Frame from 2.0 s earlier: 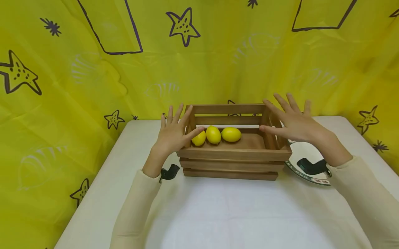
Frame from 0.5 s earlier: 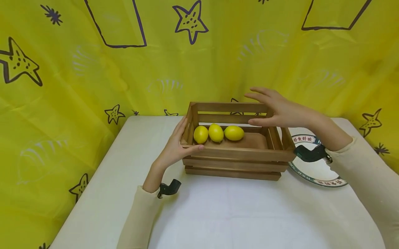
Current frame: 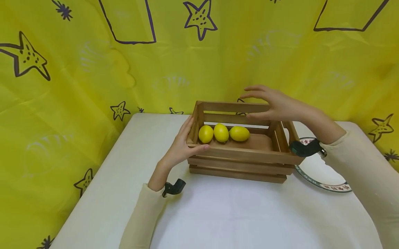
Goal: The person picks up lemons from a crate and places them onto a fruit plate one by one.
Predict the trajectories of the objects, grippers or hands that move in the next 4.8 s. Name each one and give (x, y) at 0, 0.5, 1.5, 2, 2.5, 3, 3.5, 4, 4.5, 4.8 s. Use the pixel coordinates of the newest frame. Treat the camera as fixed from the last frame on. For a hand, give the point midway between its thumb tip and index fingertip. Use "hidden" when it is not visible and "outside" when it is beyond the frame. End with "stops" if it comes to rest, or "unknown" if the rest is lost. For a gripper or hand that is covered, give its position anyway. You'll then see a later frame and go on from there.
yellow lemon: (206, 134) (206, 134) (206, 134) (206, 134) (206, 134) (206, 136) (208, 139) stops
right hand: (247, 108) (233, 105) (209, 110) (204, 120) (205, 127) (207, 135) (208, 140) (209, 145) stops

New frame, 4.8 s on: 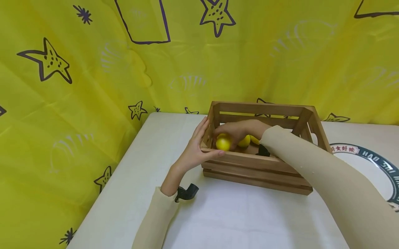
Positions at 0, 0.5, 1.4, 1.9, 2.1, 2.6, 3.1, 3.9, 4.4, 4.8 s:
yellow lemon: (224, 142) (223, 138) (221, 136) (228, 131) (233, 131) (253, 128) (271, 123) (314, 123) (342, 127) (364, 135)
right hand: (225, 146) (225, 142) (223, 140) (231, 134) (234, 133) (252, 130) (269, 125) (309, 126) (337, 130) (360, 137)

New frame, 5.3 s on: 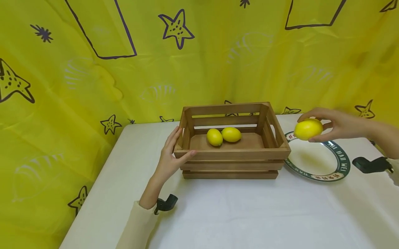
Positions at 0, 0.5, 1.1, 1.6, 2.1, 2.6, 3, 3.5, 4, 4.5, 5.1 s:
yellow lemon: (309, 129) (305, 143) (303, 149) (300, 146) (296, 144) (296, 144) (296, 144) (296, 144) (296, 144) (296, 144) hidden
right hand: (309, 133) (306, 145) (305, 150) (305, 146) (300, 140) (291, 136) (280, 123) (259, 112) (241, 106) (220, 109) (217, 119)

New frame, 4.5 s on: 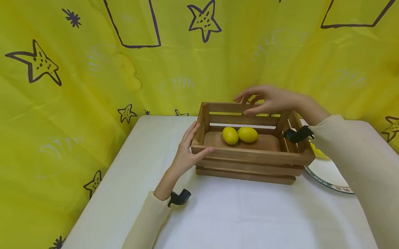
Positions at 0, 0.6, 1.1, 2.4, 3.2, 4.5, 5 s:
right hand: (244, 108) (237, 117) (241, 125) (247, 135) (250, 140) (250, 140) (249, 136)

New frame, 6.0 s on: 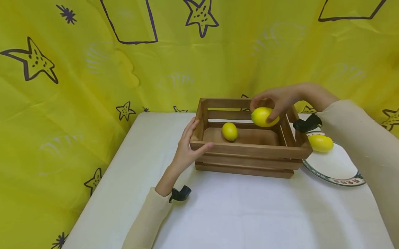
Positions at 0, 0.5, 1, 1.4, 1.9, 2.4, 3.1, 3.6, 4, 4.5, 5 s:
yellow lemon: (265, 117) (279, 111) (301, 106) (324, 112) (337, 130) (340, 150) (345, 161) stops
right hand: (263, 117) (277, 112) (300, 106) (321, 111) (335, 129) (339, 149) (343, 158) (345, 156) (351, 152) (350, 145) (336, 139)

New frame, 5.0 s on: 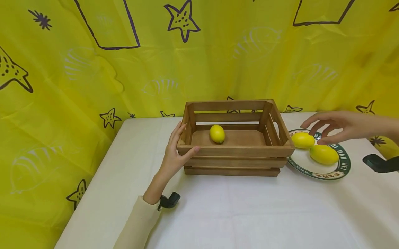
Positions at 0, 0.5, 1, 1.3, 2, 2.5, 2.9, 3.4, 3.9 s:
right hand: (315, 135) (304, 126) (284, 112) (267, 106) (234, 108) (221, 116) (216, 129) (220, 137) (222, 142)

